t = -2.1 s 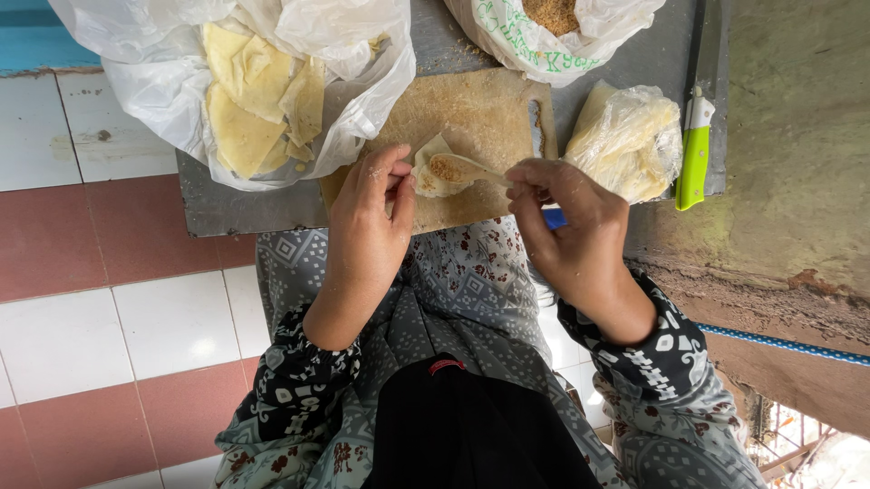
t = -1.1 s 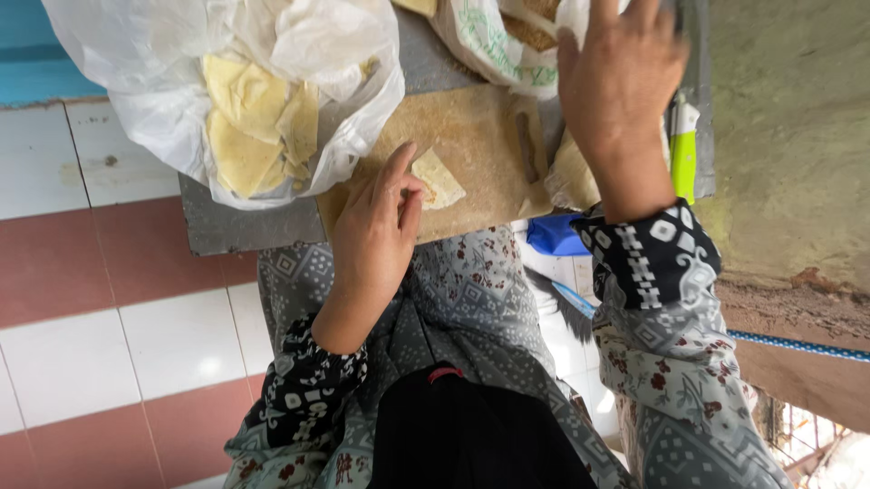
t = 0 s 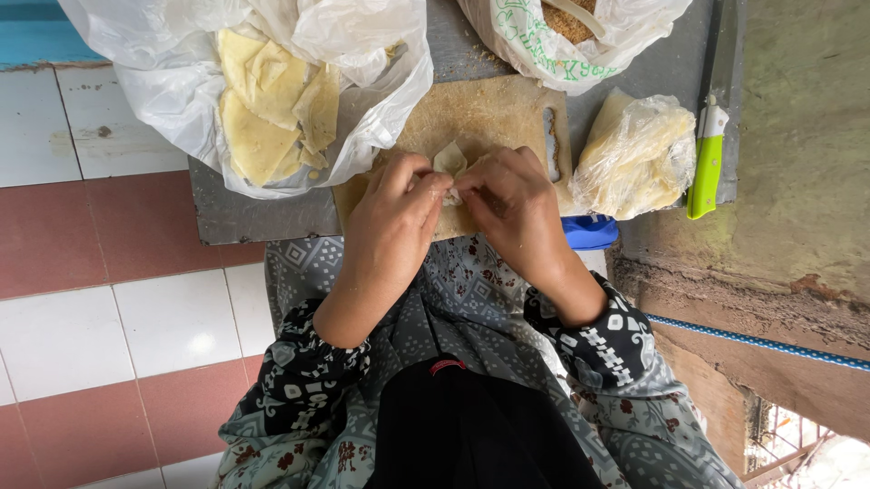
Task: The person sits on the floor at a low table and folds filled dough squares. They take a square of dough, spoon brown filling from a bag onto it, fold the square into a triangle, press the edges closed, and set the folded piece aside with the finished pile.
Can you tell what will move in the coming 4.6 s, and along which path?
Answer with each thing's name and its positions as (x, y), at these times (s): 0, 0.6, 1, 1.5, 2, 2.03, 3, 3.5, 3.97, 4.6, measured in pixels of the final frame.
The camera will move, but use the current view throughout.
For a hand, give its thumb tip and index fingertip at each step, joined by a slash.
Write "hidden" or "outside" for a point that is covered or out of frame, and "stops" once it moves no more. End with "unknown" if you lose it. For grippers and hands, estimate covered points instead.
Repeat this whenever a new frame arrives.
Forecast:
left hand: (444, 192)/(444, 177) (437, 198)/(441, 185) (436, 183)/(435, 168) (434, 182)/(431, 170) (427, 189)/(432, 168) (427, 189)/(433, 167) (419, 189)/(429, 172) (429, 169)/(421, 165) (435, 181)/(428, 167) (418, 182)/(423, 135)
right hand: (470, 198)/(465, 182) (460, 195)/(459, 182) (457, 185)/(464, 183) (455, 181)/(464, 178) (453, 205)/(450, 183) (453, 205)/(450, 183) (455, 184)/(452, 167) (451, 175)/(459, 169) (453, 184)/(457, 167) (451, 174)/(462, 148)

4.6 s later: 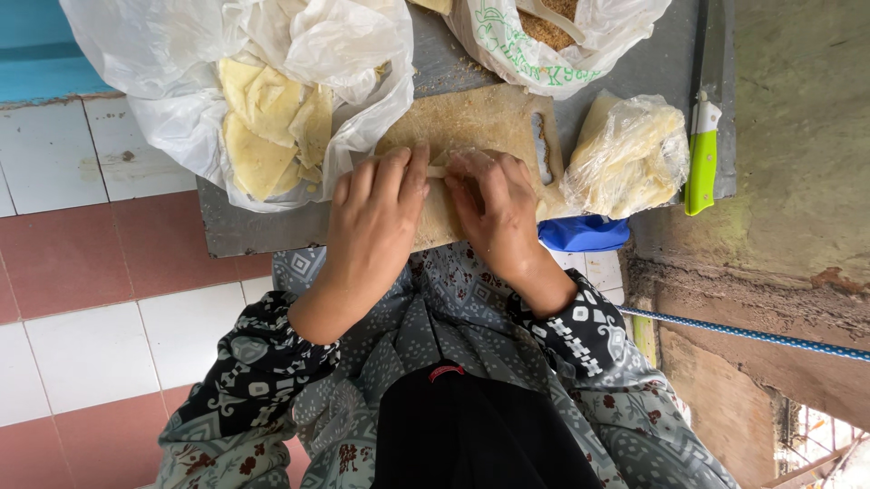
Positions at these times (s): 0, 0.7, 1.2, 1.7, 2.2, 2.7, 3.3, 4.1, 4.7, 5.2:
small dough wrapper with brown filling: (438, 171) (445, 151) hidden hidden hidden hidden hidden hidden hidden hidden
plain pale dough wrapper: hidden hidden (268, 94) (268, 94) (294, 87) (324, 146) (323, 183) (296, 186) (400, 237) (412, 277)
left hand: (418, 191)/(420, 145) (370, 170)/(347, 121) (258, 206)/(172, 179) (290, 169)/(265, 144) (292, 161)/(286, 141) (333, 165)/(351, 150) (359, 203)/(348, 174) (287, 190)/(285, 172) (373, 236)/(380, 218) (385, 274)/(384, 260)
right hand: (451, 182)/(459, 156) (455, 165)/(465, 107) (425, 50)/outside outside (327, 61)/(326, 59) (383, 178)/(360, 158) (367, 184)/(341, 159) (384, 120)/(349, 90) unknown

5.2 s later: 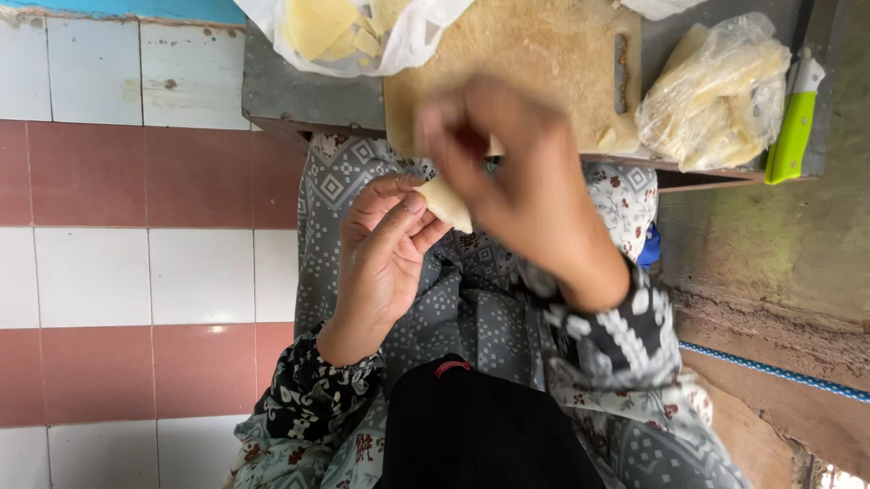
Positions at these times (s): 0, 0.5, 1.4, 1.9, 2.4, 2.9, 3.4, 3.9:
plain pale dough wrapper: (446, 202) (523, 238) (539, 271) (529, 275) (530, 283) (530, 293) (531, 298) (509, 295)
left hand: (414, 206)/(416, 189) (488, 246)/(489, 212) (513, 281)/(505, 258) (514, 280)/(510, 266) (513, 297)/(516, 284) (529, 307)/(528, 294) (513, 306)/(512, 295) (486, 306)/(495, 290)
right hand: (423, 135)/(435, 123) (538, 219)/(548, 196) (556, 270)/(573, 219) (548, 304)/(589, 254) (531, 310)/(536, 289) (536, 314)/(533, 297) (543, 311)/(539, 302) (555, 321)/(546, 293)

